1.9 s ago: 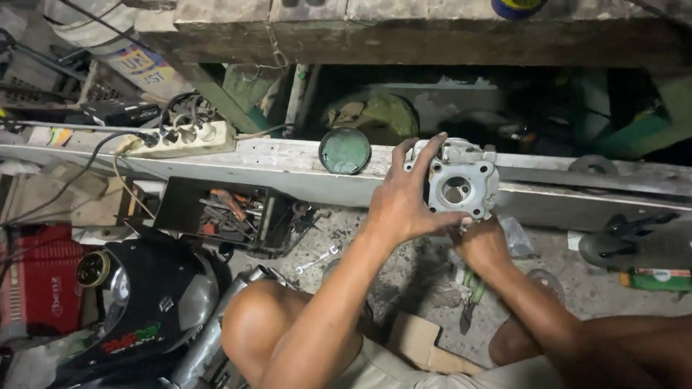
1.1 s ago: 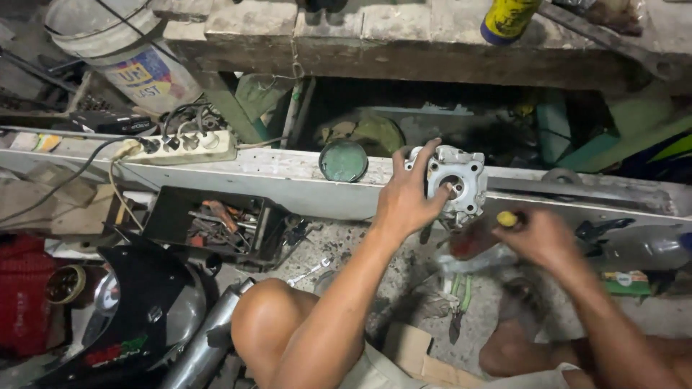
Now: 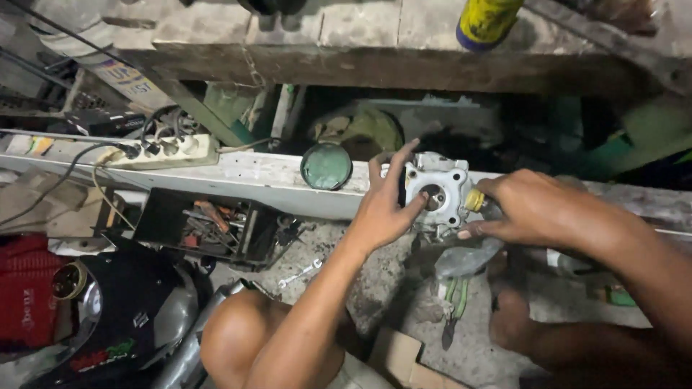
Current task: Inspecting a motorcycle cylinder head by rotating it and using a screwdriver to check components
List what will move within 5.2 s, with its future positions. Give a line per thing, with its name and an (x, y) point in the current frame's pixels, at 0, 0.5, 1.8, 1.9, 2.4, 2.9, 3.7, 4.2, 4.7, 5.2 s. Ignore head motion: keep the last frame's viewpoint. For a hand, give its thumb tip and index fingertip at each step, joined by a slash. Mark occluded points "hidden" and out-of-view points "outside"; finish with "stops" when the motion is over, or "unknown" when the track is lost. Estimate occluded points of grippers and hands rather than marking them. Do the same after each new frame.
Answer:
silver motorcycle cylinder head: (435, 194) (428, 190) (419, 197) (419, 197) (420, 197) (420, 198) (420, 198) (419, 197) (422, 197) (425, 202)
dark bottle with yellow cap: (483, 203) (457, 200) (437, 199) (437, 199) (438, 198) (446, 212) (438, 198) (434, 198) (457, 193) (522, 243)
left hand: (426, 194)/(417, 142) (412, 192)/(412, 143) (405, 189)/(409, 145) (405, 188)/(409, 146) (406, 190)/(410, 146) (406, 188)/(409, 146) (407, 188)/(409, 145) (408, 186)/(408, 145) (408, 188)/(406, 146) (407, 191)/(405, 148)
right hand: (461, 239)/(483, 205) (448, 235)/(481, 207) (424, 177)/(454, 200) (425, 177)/(462, 203) (427, 179)/(464, 207) (425, 187)/(475, 216) (423, 173)/(474, 208) (420, 176)/(469, 206) (451, 177)/(470, 203) (500, 236)/(509, 230)

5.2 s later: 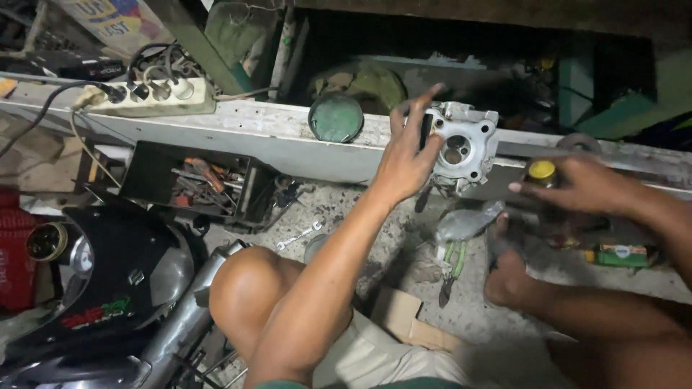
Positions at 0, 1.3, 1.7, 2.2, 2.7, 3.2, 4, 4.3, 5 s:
silver motorcycle cylinder head: (457, 147) (470, 145) (493, 146) (503, 152) (489, 159) (483, 158) (479, 160) (479, 160) (487, 161)
dark bottle with yellow cap: (547, 194) hidden (480, 205) stops
black-handled screwdriver: (423, 198) (423, 198) (443, 188) (457, 197) (462, 209) (453, 210) hidden hidden hidden
left hand: (439, 135)/(438, 86) (465, 147)/(448, 73) (485, 149)/(476, 106) (489, 167)/(478, 131) (495, 202)/(464, 140) (489, 198)/(458, 140) (486, 201)/(452, 143) (486, 199)/(451, 142) (492, 200)/(458, 140)
right hand: (523, 188)/(530, 184) (452, 201)/(474, 188) (444, 189)/(444, 187) (454, 194)/(455, 194) (464, 204)/(457, 200) (449, 202)/(454, 197) (436, 201)/(436, 204) (442, 211)/(446, 202) (437, 212)/(446, 201)

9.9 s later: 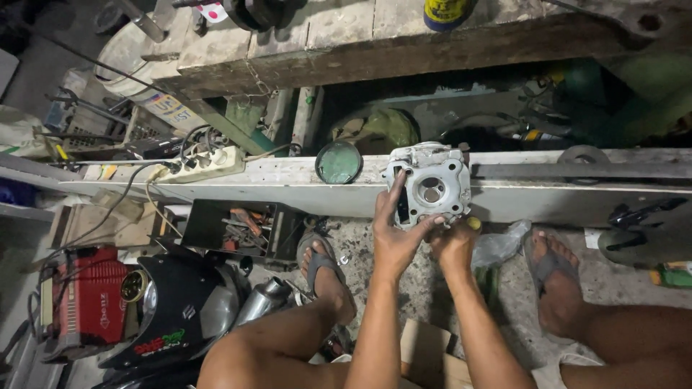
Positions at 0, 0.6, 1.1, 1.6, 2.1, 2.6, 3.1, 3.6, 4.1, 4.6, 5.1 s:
silver motorcycle cylinder head: (429, 187) (427, 189) (425, 190) (426, 194) (428, 193) (430, 183) (427, 187) (427, 184) (425, 188) (423, 182) (417, 164)
black-handled screwdriver: hidden hidden hidden hidden hidden hidden (427, 237) (425, 231) (424, 229) (423, 227) (417, 212)
left hand: (443, 218)/(398, 170) (441, 222)/(398, 174) (437, 223)/(397, 177) (435, 227)/(399, 177) (440, 226)/(404, 180) (442, 213)/(353, 181) (433, 239)/(416, 221) (435, 225)/(431, 219) (432, 229)/(423, 237) (437, 218)/(433, 217) (427, 215)/(421, 207)
right hand: (432, 223)/(439, 222) (429, 225)/(441, 219) (436, 224)/(442, 220) (464, 242)/(477, 232) (448, 183)/(434, 151) (434, 162)/(439, 147) (428, 172)/(429, 155) (429, 160)/(428, 146) (428, 179)/(424, 154) (422, 180)/(422, 145) (421, 163)/(425, 129)

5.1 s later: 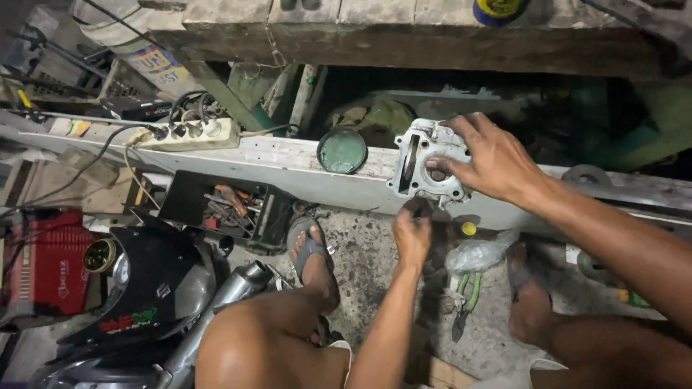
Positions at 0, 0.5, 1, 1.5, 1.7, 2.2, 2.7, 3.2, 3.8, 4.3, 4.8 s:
silver motorcycle cylinder head: (431, 164) (434, 161) (433, 173) (426, 183) (427, 182) (428, 180) (431, 179) stops
left hand: (426, 216)/(421, 207) (427, 214)/(423, 201) (431, 212)/(424, 207) (424, 213)/(414, 204) (425, 210)/(414, 198) (424, 218)/(415, 212) (416, 227)/(406, 222) (424, 215)/(415, 212) (429, 209)/(429, 211) (427, 206)/(425, 207) (426, 205)/(423, 205)
right hand: (437, 164)/(444, 129) (440, 160)/(449, 127) (439, 176)/(445, 141) (430, 187)/(439, 151) (432, 187)/(439, 152) (437, 178)/(446, 154) (439, 167)/(449, 153) (443, 165)/(448, 148) (443, 167)/(451, 150) stops

